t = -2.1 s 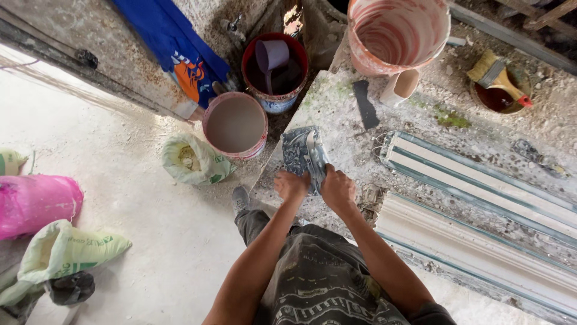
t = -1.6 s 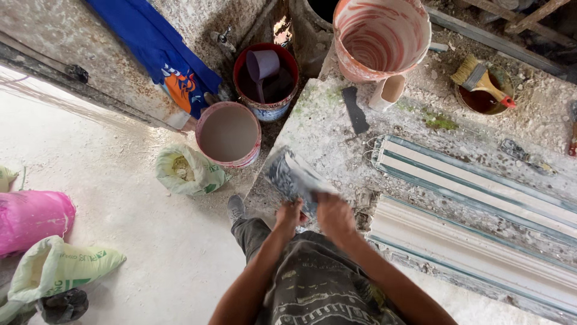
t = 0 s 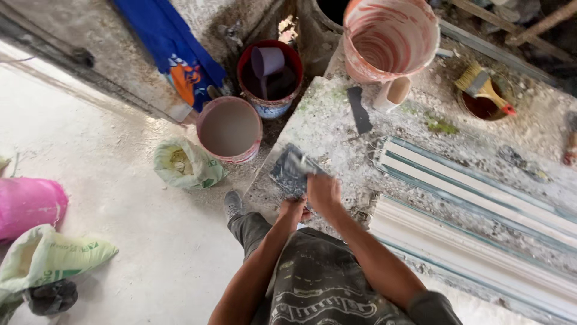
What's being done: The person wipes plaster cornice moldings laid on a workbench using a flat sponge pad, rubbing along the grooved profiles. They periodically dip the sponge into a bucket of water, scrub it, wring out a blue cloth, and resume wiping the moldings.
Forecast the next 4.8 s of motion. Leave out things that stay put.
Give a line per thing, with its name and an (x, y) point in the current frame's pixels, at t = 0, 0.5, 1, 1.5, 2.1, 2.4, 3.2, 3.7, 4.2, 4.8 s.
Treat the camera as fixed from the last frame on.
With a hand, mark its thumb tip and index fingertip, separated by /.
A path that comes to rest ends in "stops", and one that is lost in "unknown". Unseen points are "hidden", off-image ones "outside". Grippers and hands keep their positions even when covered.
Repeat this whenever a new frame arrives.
large dark gray scraper plate: (293, 174) (300, 176) (298, 177) (296, 184) (299, 191) (311, 183) (301, 199) (304, 188) (303, 184) (309, 192)
plaster-edged scraper blade: (305, 167) (314, 199) (319, 164) (295, 143) (308, 161) (292, 188) (329, 144) (303, 203) (300, 164) (337, 146)
left hand: (308, 190)/(310, 195) (307, 195)/(309, 197) (305, 191)/(307, 197) (302, 197)/(303, 200) (291, 194)/(285, 180) (293, 192)/(288, 178) (283, 193)/(286, 181) (282, 202)/(252, 191) (289, 201)/(257, 189) (286, 209)/(299, 163)
right hand: (311, 188)/(311, 182) (325, 207)/(323, 201) (323, 180)/(322, 176) (306, 151)/(306, 149) (307, 178)/(304, 167) (299, 181)/(297, 177) (339, 155)/(338, 149) (307, 208)/(305, 198) (300, 199)/(296, 184) (349, 165)/(347, 151)

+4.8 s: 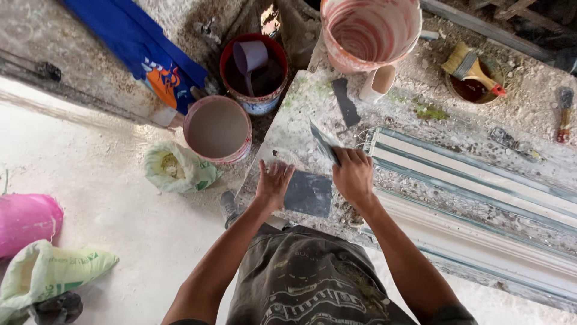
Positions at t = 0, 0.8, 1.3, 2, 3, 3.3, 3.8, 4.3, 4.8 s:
large dark gray scraper plate: (301, 191) (200, 165) (185, 170) (120, 202) (160, 205) (176, 182) (197, 191) (284, 194) (282, 183)
plaster-edged scraper blade: (325, 144) (298, 133) (278, 151) (223, 126) (262, 143) (268, 183) (301, 114) (331, 131) (306, 185)
left hand: (280, 210)/(289, 163) (199, 183)/(194, 187) (189, 191)/(186, 201) (146, 224)/(150, 235) (177, 227)/(181, 239) (189, 206)/(191, 218) (205, 214)/(205, 224) (268, 206)/(271, 195) (281, 192)/(269, 182)
right hand: (338, 163)/(335, 148) (305, 142)/(302, 133) (287, 168)/(274, 152) (235, 126)/(233, 115) (281, 149)/(292, 154) (275, 202)/(260, 184) (305, 131)/(307, 121) (331, 137)/(330, 127) (312, 203)/(305, 190)

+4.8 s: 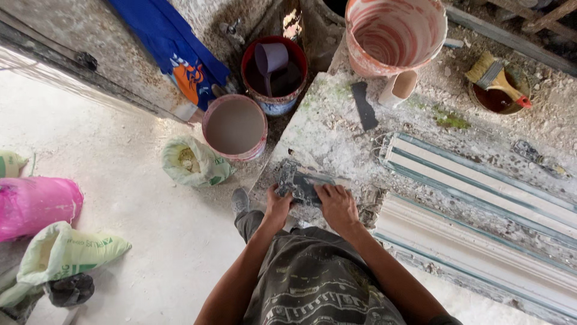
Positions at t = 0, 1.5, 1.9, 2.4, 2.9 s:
large dark gray scraper plate: (296, 181) (320, 168) (321, 171) (319, 175) (319, 176)
plaster-edged scraper blade: (320, 185) (312, 163) (320, 188) (333, 157) (300, 179)
left hand: (294, 190)/(283, 180) (296, 169)/(296, 171) (301, 173)/(299, 177) stops
right hand: (325, 204)/(319, 191) (317, 178)/(319, 172) (332, 181)/(335, 177) (342, 182)/(343, 183) (308, 187)/(306, 177)

